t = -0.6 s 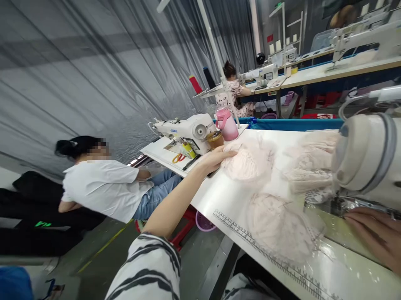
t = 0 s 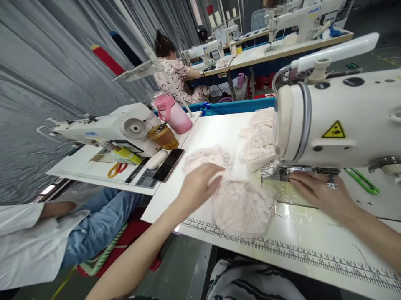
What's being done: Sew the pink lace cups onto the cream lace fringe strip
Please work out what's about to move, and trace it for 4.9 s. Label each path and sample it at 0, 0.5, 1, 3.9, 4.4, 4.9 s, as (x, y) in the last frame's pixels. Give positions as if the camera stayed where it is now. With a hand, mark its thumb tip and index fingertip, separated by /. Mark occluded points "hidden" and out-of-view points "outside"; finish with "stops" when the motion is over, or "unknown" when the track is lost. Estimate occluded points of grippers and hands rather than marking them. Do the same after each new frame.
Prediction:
stack of pink lace cups: (242, 208) (242, 207) (209, 167) stops
left hand: (219, 175)/(223, 169) (219, 188)/(227, 182) (199, 153)/(198, 148) (281, 194)/(285, 176) (282, 193)/(286, 175) (286, 195)/(288, 180)
right hand: (300, 182)/(291, 179) (306, 180)/(294, 181) (305, 182)/(292, 181) (309, 187)/(287, 172) unknown

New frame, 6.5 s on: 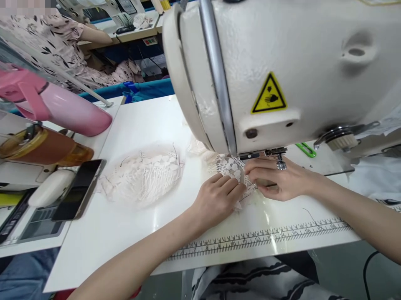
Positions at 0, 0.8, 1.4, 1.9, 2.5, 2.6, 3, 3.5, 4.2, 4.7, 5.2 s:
pink lace cup: (228, 178) (225, 177) (225, 175) (222, 171) (219, 166) (220, 166) (221, 165) (222, 165) (219, 160) stops
left hand: (235, 187)/(243, 190) (234, 193)/(244, 186) (239, 191)/(248, 180) (231, 189)/(238, 185) (222, 182)/(231, 178) (221, 182)/(231, 177) (227, 181)/(237, 167) (235, 183)/(243, 165) (229, 181)/(238, 169) (232, 184)/(237, 169) (231, 184)/(237, 168)
right hand: (259, 183)/(252, 184) (255, 182)/(247, 183) (256, 178)/(247, 178) (251, 180)/(241, 181) (248, 176)/(238, 178) (248, 174)/(238, 176) (252, 171)/(240, 173) (253, 166)/(242, 168) (254, 169)/(239, 169) (247, 176)/(239, 180) (251, 174)/(242, 178)

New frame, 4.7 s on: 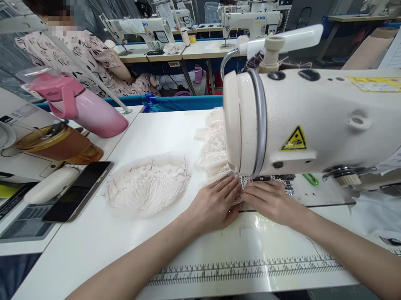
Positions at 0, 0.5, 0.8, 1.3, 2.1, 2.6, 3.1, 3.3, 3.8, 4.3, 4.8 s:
left hand: (238, 203)/(244, 188) (237, 203)/(244, 187) (237, 202)/(244, 185) (239, 201)/(246, 184) (234, 198)/(242, 189) (233, 196)/(241, 185) (234, 195)/(240, 183) (236, 195)/(239, 183) (239, 196)/(240, 183) (242, 195)/(244, 181) (238, 198)/(247, 185)
right hand: (253, 196)/(244, 200) (257, 195)/(247, 198) (261, 191)/(252, 190) (264, 186)/(252, 187) (256, 192)/(244, 190) (255, 191)/(245, 191) (258, 192)/(245, 190) (264, 190)/(247, 188) (265, 188)/(247, 184) (264, 185)/(246, 176) (260, 192)/(248, 186)

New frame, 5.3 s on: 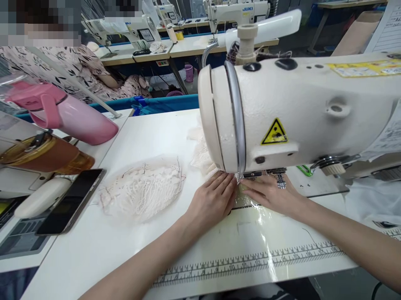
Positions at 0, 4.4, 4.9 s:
pink lace cup: (143, 189) (228, 198) (228, 196)
left hand: (235, 191)/(240, 181) (241, 192)/(244, 179) (205, 226)/(217, 219)

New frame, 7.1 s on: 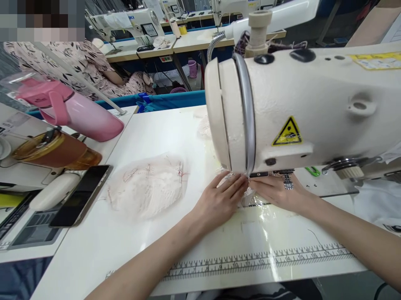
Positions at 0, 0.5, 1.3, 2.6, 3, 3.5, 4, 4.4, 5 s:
pink lace cup: (233, 183) (231, 179) (226, 172) (227, 167) (228, 168) (227, 173) (224, 173) (226, 177) (227, 178)
left hand: (238, 196)/(250, 184) (230, 192)/(242, 184) (235, 198)/(239, 180) (238, 191)/(244, 181) (234, 187)/(237, 189) (229, 191)/(232, 195) (237, 195)/(231, 203) (235, 202)/(244, 181) (227, 201)/(241, 182)
right hand: (260, 183)/(253, 184) (255, 187)/(244, 187) (255, 189)/(245, 189) (260, 185)/(242, 182) (257, 185)/(246, 183) (252, 191)/(247, 190) (247, 203)/(246, 209) (246, 207)/(242, 210) (246, 208)/(242, 210)

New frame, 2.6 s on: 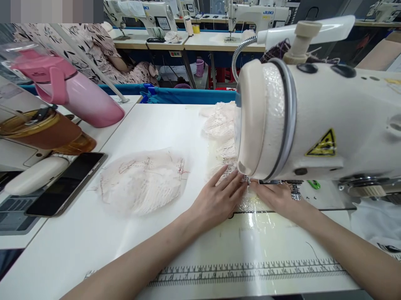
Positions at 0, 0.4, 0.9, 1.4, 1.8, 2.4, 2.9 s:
pink lace cup: (231, 170) (231, 170) (230, 175) (228, 175) (229, 179) (230, 181) (230, 183)
left hand: (240, 196)/(247, 186) (238, 191)/(239, 193) (232, 195)/(234, 199) (240, 199)/(232, 208) (236, 207)/(247, 186) (228, 205)/(243, 186) (233, 205)/(244, 184)
right hand: (262, 191)/(245, 186) (259, 191)/(248, 189) (254, 197)/(248, 196) (249, 209)/(247, 216) (248, 213)/(243, 216) (247, 214)/(243, 216) (252, 207)/(246, 210)

